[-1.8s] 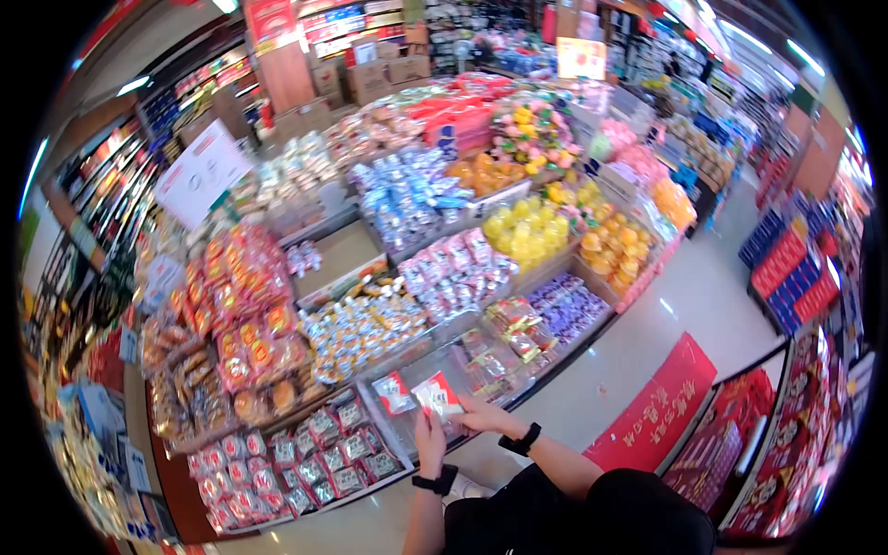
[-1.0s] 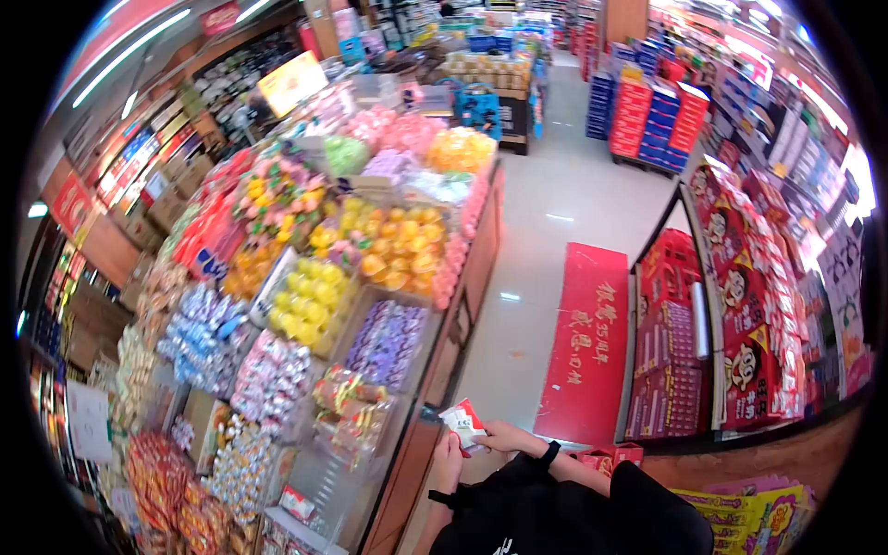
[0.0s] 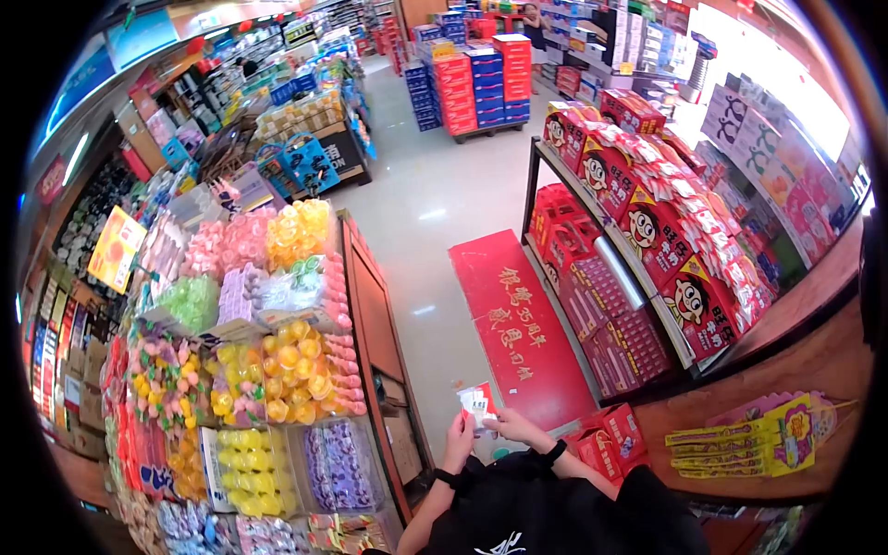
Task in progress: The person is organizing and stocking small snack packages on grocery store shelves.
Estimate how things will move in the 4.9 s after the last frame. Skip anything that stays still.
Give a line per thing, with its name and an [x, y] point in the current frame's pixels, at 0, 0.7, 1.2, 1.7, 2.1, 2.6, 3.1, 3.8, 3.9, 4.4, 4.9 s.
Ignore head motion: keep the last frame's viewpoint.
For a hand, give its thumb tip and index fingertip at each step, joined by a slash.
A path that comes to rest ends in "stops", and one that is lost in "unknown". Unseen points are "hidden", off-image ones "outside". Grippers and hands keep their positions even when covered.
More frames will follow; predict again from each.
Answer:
red and white snack packet: [477, 407] [467, 368] [505, 303] [544, 261] [545, 252] [534, 208] [514, 173] [550, 140] [557, 133] [574, 110] [586, 107]
left hand: [469, 412]/[475, 407] [455, 367]/[462, 371] [497, 304]/[497, 314] [534, 262]/[537, 270] [538, 258]/[539, 262] [526, 204]/[526, 211] [505, 165]/[505, 171] [541, 134]/[545, 135] [547, 128]/[551, 130] [564, 105]/[565, 107] [575, 100]/[574, 103]
right hand: [483, 418]/[483, 417] [465, 381]/[466, 378] [506, 309]/[505, 310] [552, 261]/[549, 261] [553, 254]/[549, 255] [540, 207]/[534, 214] [515, 176]/[514, 182] [545, 143]/[548, 144] [550, 135]/[552, 135] [569, 111]/[568, 112] [581, 105]/[574, 108]

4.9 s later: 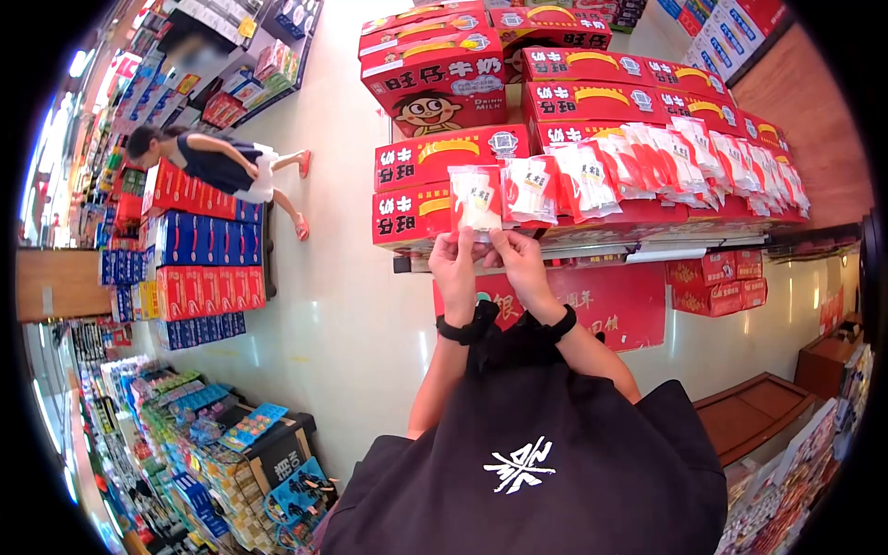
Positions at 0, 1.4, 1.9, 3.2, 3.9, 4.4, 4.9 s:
red and white snack packet: [476, 200] [479, 167] [479, 167] hidden hidden hidden hidden
left hand: [462, 226]/[466, 232] [565, 306]/[566, 303] [657, 349]/[657, 345] [758, 386]/[753, 385] [765, 409]/[760, 409] [768, 438]/[764, 437] [777, 434]/[772, 434]
right hand: [496, 227]/[483, 241] [562, 318]/[559, 312] [654, 361]/[653, 355] [745, 397]/[744, 393] [763, 415]/[761, 411] [765, 440]/[765, 436] [770, 434]/[770, 430]

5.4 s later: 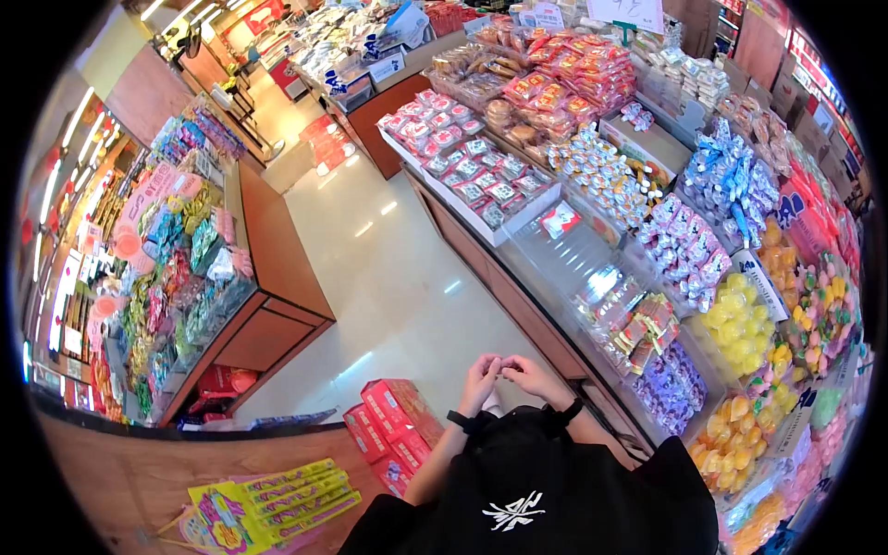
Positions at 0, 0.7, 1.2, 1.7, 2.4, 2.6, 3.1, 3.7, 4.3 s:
red and white snack packet: [559, 219] [559, 219] [559, 219] [560, 208] [573, 207] [583, 203] [581, 234] [540, 291] [543, 386]
left hand: [497, 358]/[501, 356] [494, 286]/[497, 289] [537, 203]/[539, 205] [564, 189]/[566, 195] [574, 201]/[576, 212] [582, 200]/[585, 212] [575, 218]/[575, 231] [543, 271]/[536, 283] [556, 374]/[546, 379]
right hand: [503, 367]/[499, 363] [497, 294]/[494, 294] [555, 207]/[553, 204] [565, 209]/[569, 214] [566, 200]/[568, 208] [577, 196]/[573, 199] [571, 207]/[576, 214] [537, 273]/[535, 275] [541, 388]/[544, 380]

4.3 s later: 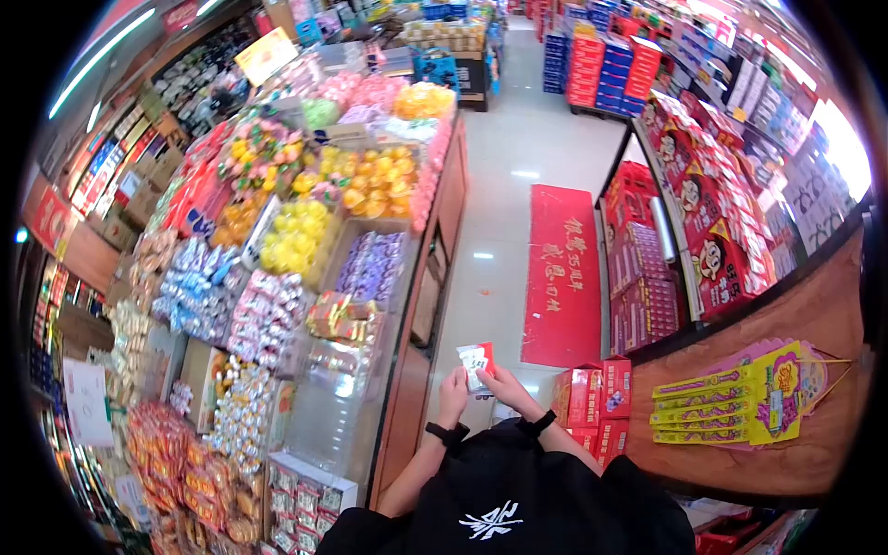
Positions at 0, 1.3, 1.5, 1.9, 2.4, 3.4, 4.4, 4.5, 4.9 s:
red and white snack packet: [477, 366] [549, 242] [553, 226] [561, 219] [580, 178] [595, 136] [601, 105] [606, 103] [640, 88]
left hand: [460, 365]/[470, 369] [541, 235]/[546, 245] [546, 218]/[550, 228] [551, 210]/[555, 220] [575, 173]/[580, 180] [589, 134]/[591, 140] [596, 100]/[595, 105] [601, 97]/[600, 102] [635, 85]/[636, 88]
right hand: [480, 367]/[473, 370] [560, 238]/[552, 247] [563, 224]/[556, 233] [567, 215]/[566, 228] [588, 175]/[586, 186] [601, 133]/[598, 142] [595, 104]/[597, 108] [600, 102]/[601, 106] [637, 91]/[639, 93]

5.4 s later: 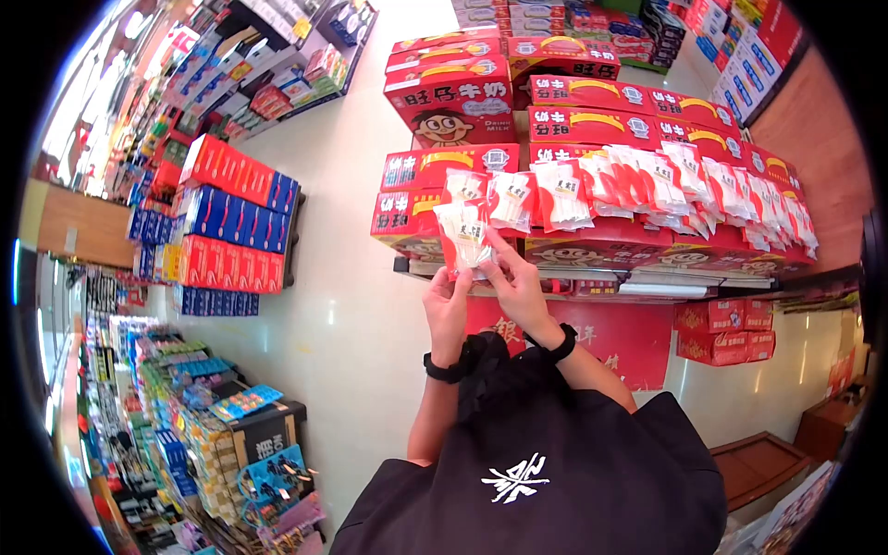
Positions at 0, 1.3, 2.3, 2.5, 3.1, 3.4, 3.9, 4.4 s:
red and white snack packet: [465, 236] [480, 170] [480, 170] [480, 170] [480, 170] [480, 170] [480, 170] hidden
left hand: [467, 268]/[469, 260] [504, 262]/[510, 275] [677, 379]/[667, 385] [687, 391]/[678, 396] [727, 381]/[718, 386] [761, 346]/[753, 351] [799, 264]/[798, 267] [802, 239]/[801, 236]
right hand: [486, 261]/[489, 227] [510, 277]/[532, 262] [676, 392]/[675, 385] [694, 405]/[692, 398] [731, 392]/[730, 387] [759, 354]/[757, 351] [810, 268]/[809, 264] [803, 224]/[805, 228]

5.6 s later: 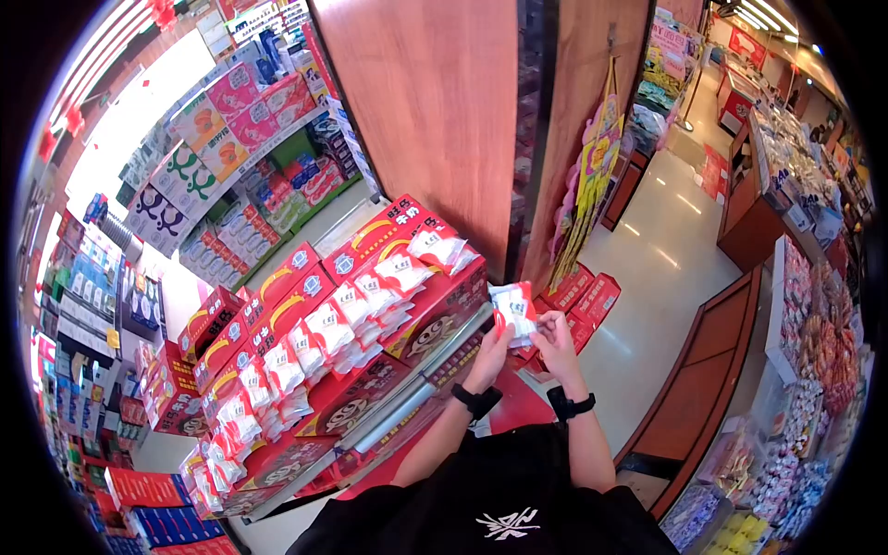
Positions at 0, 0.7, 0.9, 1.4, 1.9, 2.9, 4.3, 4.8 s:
red and white snack packet: [513, 312] [656, 376] [685, 389] [719, 395] [742, 360] [777, 344] [798, 369] [795, 370]
left hand: [510, 322]/[520, 320] [646, 385]/[644, 385] [676, 395]/[673, 395] [715, 398]/[710, 402] [737, 358]/[732, 363] [773, 336]/[771, 338] [803, 364]/[804, 364] [803, 363]/[804, 363]
right hand: [532, 329]/[538, 313] [658, 385]/[659, 376] [684, 399]/[687, 391] [717, 403]/[719, 396] [738, 363]/[741, 360] [776, 343]/[777, 348] [793, 373]/[792, 379] [790, 376]/[787, 382]

